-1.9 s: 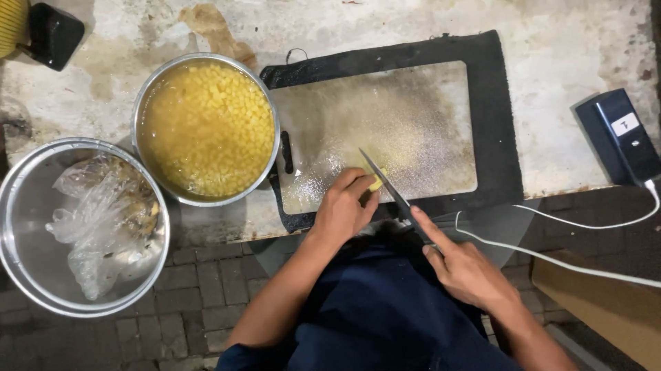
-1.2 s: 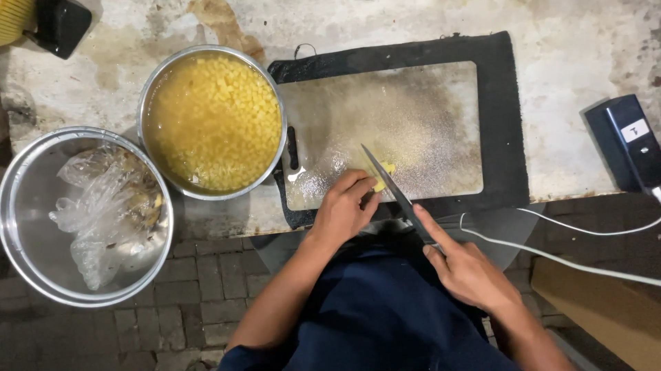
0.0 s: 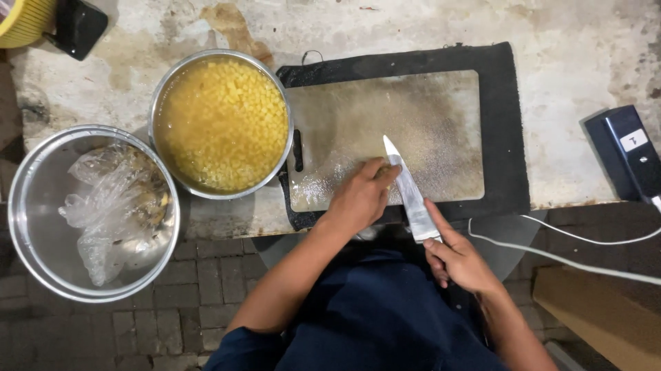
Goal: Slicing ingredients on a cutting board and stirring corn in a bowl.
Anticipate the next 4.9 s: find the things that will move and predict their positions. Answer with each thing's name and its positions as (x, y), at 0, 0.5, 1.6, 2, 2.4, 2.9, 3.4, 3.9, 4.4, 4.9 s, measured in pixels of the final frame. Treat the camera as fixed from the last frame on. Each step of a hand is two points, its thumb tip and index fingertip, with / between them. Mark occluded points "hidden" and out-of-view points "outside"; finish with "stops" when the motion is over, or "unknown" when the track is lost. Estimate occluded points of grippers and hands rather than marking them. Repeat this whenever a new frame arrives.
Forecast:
kitchen knife with black handle: (416, 211) (398, 212) (441, 209) (415, 248) (362, 223) (398, 219) (403, 216) (402, 221) stops
left hand: (385, 190)/(399, 169) (377, 186)/(381, 168) (316, 175)/(332, 163) (364, 191)/(372, 186) (257, 143)/(260, 136) (251, 144)/(210, 88) (202, 136)/(220, 85) (228, 98)/(237, 102) (245, 96)/(248, 101) (247, 117)/(243, 113)
right hand: (429, 243)/(424, 204) (407, 237)/(400, 196) (455, 245)/(452, 190) (427, 277)/(420, 227) (379, 247)/(362, 198) (408, 249)/(403, 199) (413, 245)/(409, 195) (412, 249)/(405, 200) (405, 249)/(396, 201) (407, 247)/(399, 199)

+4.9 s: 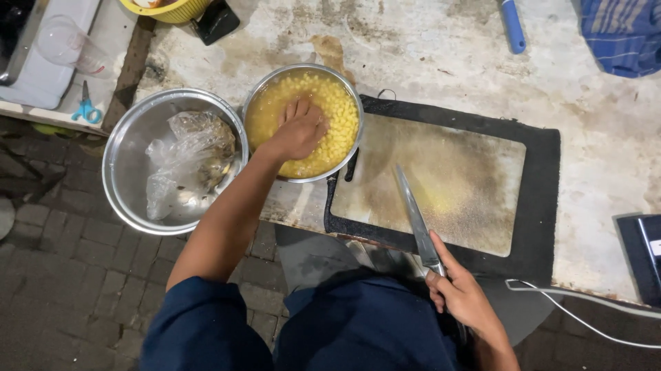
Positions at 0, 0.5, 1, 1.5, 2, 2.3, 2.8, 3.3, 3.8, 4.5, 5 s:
kitchen knife with black handle: (426, 247) (427, 248) (427, 249) (458, 241) (443, 246) (446, 244) (440, 239) (456, 249) (458, 255) (448, 244) (447, 245)
left hand: (327, 120)/(321, 118) (317, 134)/(302, 133) (315, 119)/(307, 119) (413, 198)/(416, 200) (410, 192)/(415, 188) (424, 203)/(423, 200) (424, 200)/(422, 200) (422, 201)/(423, 201) (420, 204)/(420, 201) (425, 206)/(419, 202) (417, 209)/(420, 202)
right hand: (430, 273)/(433, 229) (430, 274)/(433, 231) (432, 275)/(434, 232) (461, 275)/(468, 236) (449, 285)/(454, 241) (451, 285)/(457, 240) (451, 287)/(449, 245) (468, 276)/(460, 241) (466, 288)/(466, 248) (459, 291)/(458, 248) (460, 286)/(458, 246)

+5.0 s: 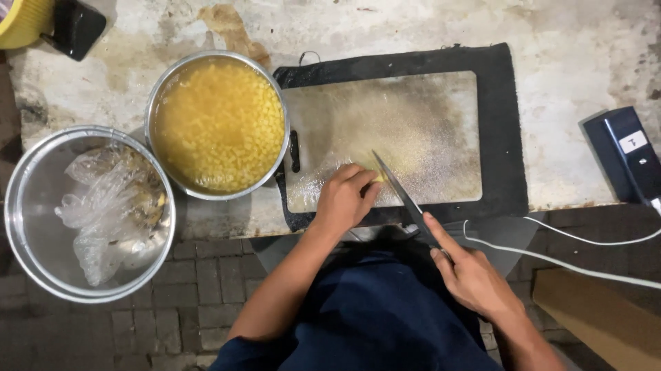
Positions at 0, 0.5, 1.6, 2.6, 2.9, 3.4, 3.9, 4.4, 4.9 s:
kitchen knife with black handle: (415, 214) (416, 216) (407, 231) (409, 216) (403, 215) (403, 224) (421, 205) (414, 211) (411, 205)
yellow potato slice: hidden hidden hidden hidden (214, 120) (252, 126) (296, 134) (372, 171) (372, 168)
left hand: (376, 184)/(376, 176) (371, 187)/(372, 178) (380, 183)/(382, 175) (212, 126)/(226, 124) (203, 123)/(206, 118) (196, 134)/(211, 119) (289, 140)/(291, 125) (367, 180)/(370, 166) (372, 179)/(372, 167)
right hand: (437, 255)/(426, 212) (437, 258)/(427, 214) (420, 256)/(416, 214) (420, 243)/(415, 197) (414, 240)/(406, 197) (414, 249)/(405, 205) (431, 234)/(431, 191) (433, 253)/(424, 208) (437, 249)/(423, 206)

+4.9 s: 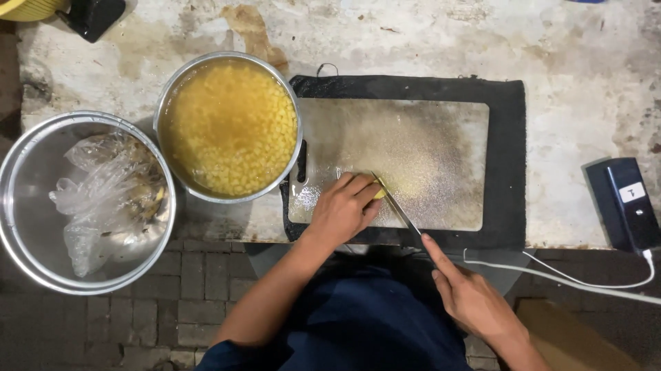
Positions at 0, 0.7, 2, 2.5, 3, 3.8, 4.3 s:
kitchen knife with black handle: (413, 230) (407, 230) (429, 244) (412, 234) (406, 233) (397, 228) (398, 235)
left hand: (378, 199)/(380, 188) (380, 202)/(379, 190) (376, 201)/(385, 185) (386, 215)/(373, 185) (380, 207)/(379, 198) (375, 208)/(379, 203) (372, 208)/(376, 205)
right hand: (435, 277)/(425, 232) (428, 273)/(420, 228) (435, 273)/(438, 227) (431, 281)/(424, 232) (423, 279)/(416, 230) (414, 271)/(406, 222) (417, 281)/(409, 232)

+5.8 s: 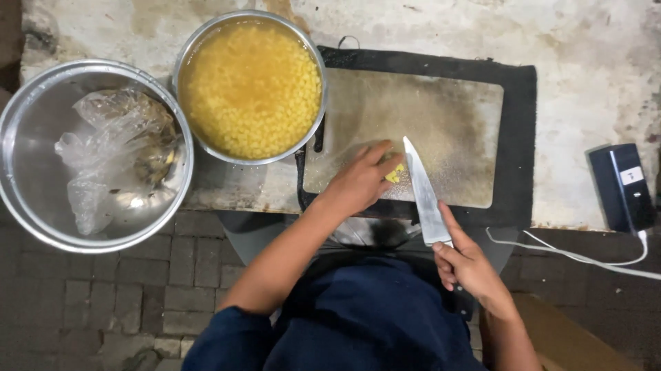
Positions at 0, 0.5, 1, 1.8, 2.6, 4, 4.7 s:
kitchen knife with black handle: (432, 222) (403, 210) (368, 176) (433, 205) (429, 211) stops
yellow potato slice: (393, 170) (389, 170) (341, 117) hidden hidden hidden hidden
diced yellow potato cubes: (252, 90) (252, 90) (252, 90) (266, 91) (261, 98) (259, 99) (265, 90)
left hand: (389, 184)/(402, 156) (390, 179)/(396, 159) (345, 130)/(338, 105) (235, 51)/(221, 51) (261, 78)/(238, 40) (270, 60)/(254, 33) (271, 100)/(271, 75)
right hand: (436, 245)/(439, 204) (407, 232)/(409, 190) (376, 207)/(372, 143) (439, 235)/(444, 180) (432, 236)/(436, 188) (431, 233)/(435, 188) (429, 233)/(431, 189)

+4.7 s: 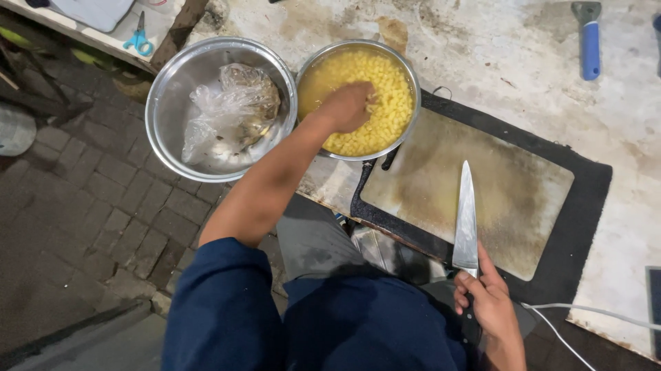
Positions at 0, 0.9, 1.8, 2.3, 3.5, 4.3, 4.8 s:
left hand: (364, 111)/(371, 93) (351, 99)/(374, 97) (361, 105)/(366, 102) (345, 105)/(351, 102) (446, 213)/(456, 215) (455, 216)/(456, 218) (449, 215)/(453, 218)
right hand: (461, 274)/(476, 236) (458, 274)/(474, 238) (465, 276)/(479, 243) (464, 279)/(477, 244) (472, 298)/(487, 257) (470, 296)/(478, 253) (468, 298)/(472, 254)

